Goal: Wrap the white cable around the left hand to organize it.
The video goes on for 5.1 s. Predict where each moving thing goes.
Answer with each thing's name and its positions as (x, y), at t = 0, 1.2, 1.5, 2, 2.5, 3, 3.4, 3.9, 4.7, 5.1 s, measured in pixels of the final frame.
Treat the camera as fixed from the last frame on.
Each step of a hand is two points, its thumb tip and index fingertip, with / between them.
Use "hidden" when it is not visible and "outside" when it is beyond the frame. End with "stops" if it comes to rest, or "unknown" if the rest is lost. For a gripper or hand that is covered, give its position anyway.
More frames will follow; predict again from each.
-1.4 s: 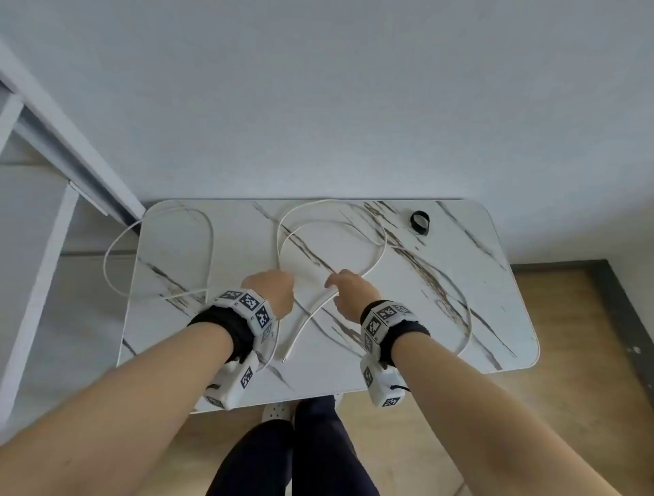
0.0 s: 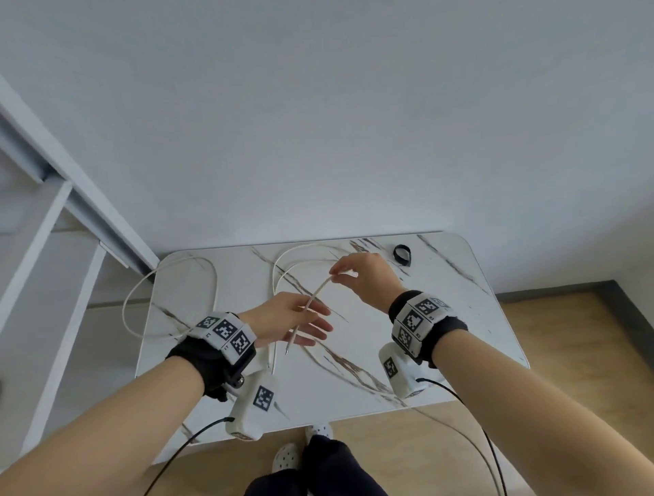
white cable: (317, 292) (320, 235) (307, 245) (284, 243) (288, 247) (294, 248) (294, 239) (286, 182) (265, 190) (273, 212)
left hand: (320, 313)/(328, 316) (302, 183)/(317, 164) (289, 186)/(303, 165) (281, 202)/(296, 189) (297, 219)/(308, 223) (312, 228)/(332, 246) (313, 193)/(341, 201) (281, 124)/(305, 117) (262, 152)/(280, 160) (280, 187)/(290, 201)
right hand: (333, 276)/(331, 274) (341, 269)/(330, 267) (333, 263)/(328, 262) (311, 238)/(298, 239) (310, 221)/(314, 218) (312, 218)/(307, 215) (308, 224)/(307, 239) (298, 252)/(291, 247) (304, 217)/(279, 210) (294, 203)/(286, 197)

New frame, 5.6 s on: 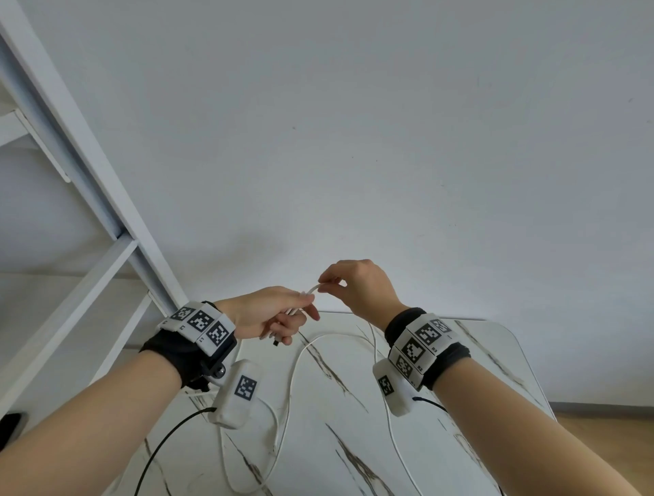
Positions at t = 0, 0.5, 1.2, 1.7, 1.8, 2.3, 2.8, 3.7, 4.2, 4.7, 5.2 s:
white cable: (291, 311) (298, 303) (276, 246) (285, 267) (286, 274) (288, 287) (285, 312) (304, 337) (314, 300) (296, 246) (283, 240)
left hand: (316, 291)/(319, 319) (308, 258)/(330, 274) (261, 207)/(281, 208) (285, 233)/(298, 243) (291, 243)/(303, 255) (294, 256)/(307, 271) (309, 290)/(316, 308) (319, 295)/(297, 313) (312, 266)/(310, 278) (285, 209)/(286, 214) (277, 209)/(281, 216)
right hand: (321, 284)/(320, 281) (320, 291)/(310, 290) (339, 341)/(322, 327) (334, 320)/(298, 312) (331, 314)/(299, 307) (312, 297)/(296, 300) (316, 278)/(313, 276) (323, 299)/(316, 297) (360, 304)/(354, 297) (356, 299)/(355, 293) (325, 278)/(314, 278)

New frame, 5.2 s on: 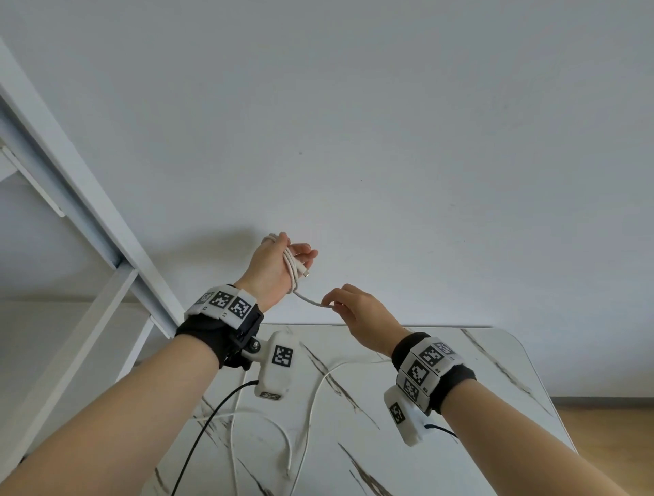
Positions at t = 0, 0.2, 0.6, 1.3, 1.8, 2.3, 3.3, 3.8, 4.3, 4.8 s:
white cable: (291, 266) (295, 282) (293, 301) (274, 341) (284, 344) (308, 336) (274, 283) (280, 309) (284, 342) (282, 338)
left hand: (284, 234)/(290, 242) (295, 250)/(304, 263) (291, 270)/(299, 290) (297, 303)/(288, 337) (306, 318)/(311, 339) (303, 308)/(319, 324) (274, 261)/(274, 269) (295, 311)/(300, 304) (295, 322)/(306, 338) (274, 317)/(295, 329)
right hand: (336, 303)/(324, 302) (324, 305)/(310, 306) (316, 314)/(310, 307) (310, 314)/(307, 310) (317, 315)/(316, 309) (331, 318)/(318, 331) (316, 338)/(306, 340) (310, 324)/(297, 324) (309, 314)/(304, 311) (313, 307)/(307, 311)

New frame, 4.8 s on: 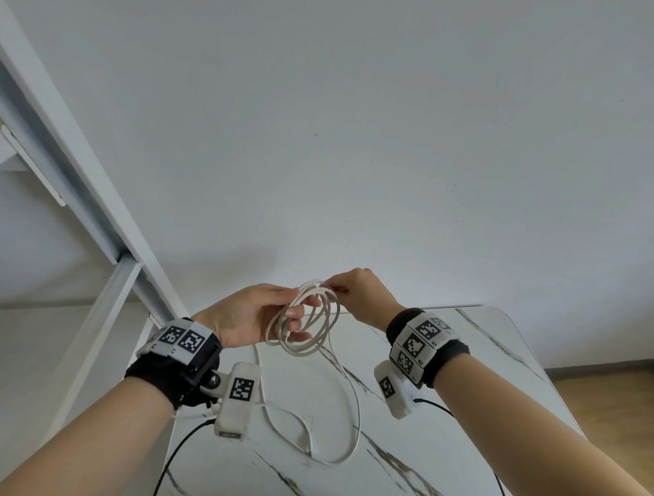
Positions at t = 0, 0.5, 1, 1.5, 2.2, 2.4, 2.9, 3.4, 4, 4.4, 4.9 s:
white cable: (305, 319) (307, 281) (299, 282) (278, 275) (298, 276) (308, 285) (312, 299) (281, 270) (275, 277) (281, 296) (281, 333)
left hand: (305, 295)/(321, 308) (292, 253)/(309, 260) (281, 255)/(299, 260) (262, 247)/(280, 250) (282, 246)/(302, 249) (295, 256)/(314, 260) (299, 269)/(320, 277) (264, 234)/(273, 237) (276, 254)/(283, 262) (290, 278)/(290, 292) (297, 303)/(307, 325)
right hand: (329, 289)/(322, 294) (335, 300)/(333, 308) (354, 280)/(372, 266) (366, 286)/(353, 274) (310, 327)/(321, 306) (308, 318)/(332, 280) (320, 301)/(314, 285) (316, 317)/(306, 316) (309, 310)/(305, 312) (300, 308)/(297, 302) (315, 304)/(312, 299)

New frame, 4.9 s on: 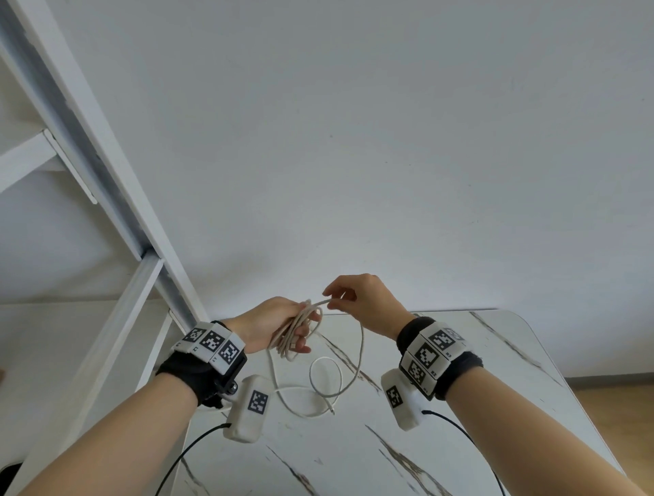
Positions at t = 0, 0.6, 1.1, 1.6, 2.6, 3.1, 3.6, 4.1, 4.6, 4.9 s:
white cable: (295, 329) (317, 310) (308, 269) (280, 270) (306, 341) (302, 335) (309, 288) (291, 268) (270, 261) (283, 279)
left hand: (311, 300)/(321, 322) (312, 276)/(328, 290) (295, 234)/(299, 240) (272, 242)/(276, 247) (317, 324)/(328, 337) (312, 307)/(326, 323) (290, 259)/(312, 266) (266, 244)/(285, 245) (255, 233)/(271, 238) (284, 256)/(290, 261)
right hand: (329, 302)/(326, 297) (349, 309)/(344, 318) (330, 330)/(320, 324) (342, 328)/(330, 332) (331, 315)/(327, 307) (349, 306)/(340, 298) (351, 311)/(347, 299) (350, 309)/(346, 305) (343, 318)/(342, 322) (326, 316)/(322, 319)

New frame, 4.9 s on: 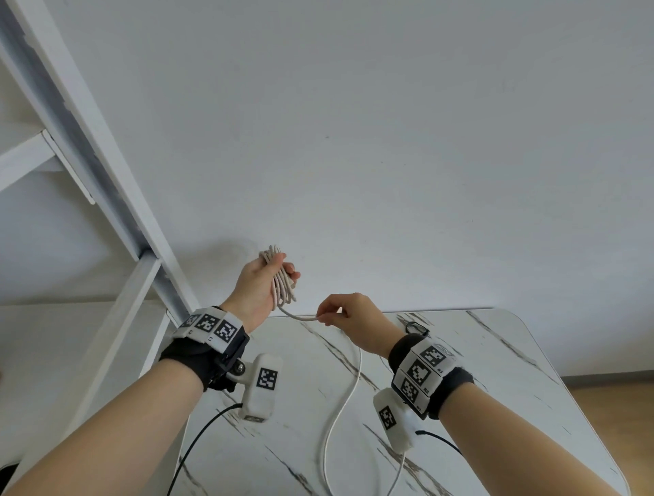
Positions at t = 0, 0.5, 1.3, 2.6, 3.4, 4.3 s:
white cable: (280, 278) (294, 305) (304, 323) (271, 263) (287, 296) (294, 327)
left hand: (281, 255)/(287, 260) (307, 285)/(311, 301) (308, 293)/(324, 310) (267, 235)/(274, 240) (301, 275)/(307, 284) (311, 299)/(316, 317)
right hand: (323, 315)/(319, 318) (314, 301)/(315, 294) (333, 293)/(328, 289) (332, 323)/(329, 327) (311, 306)/(302, 307) (315, 303)/(314, 298)

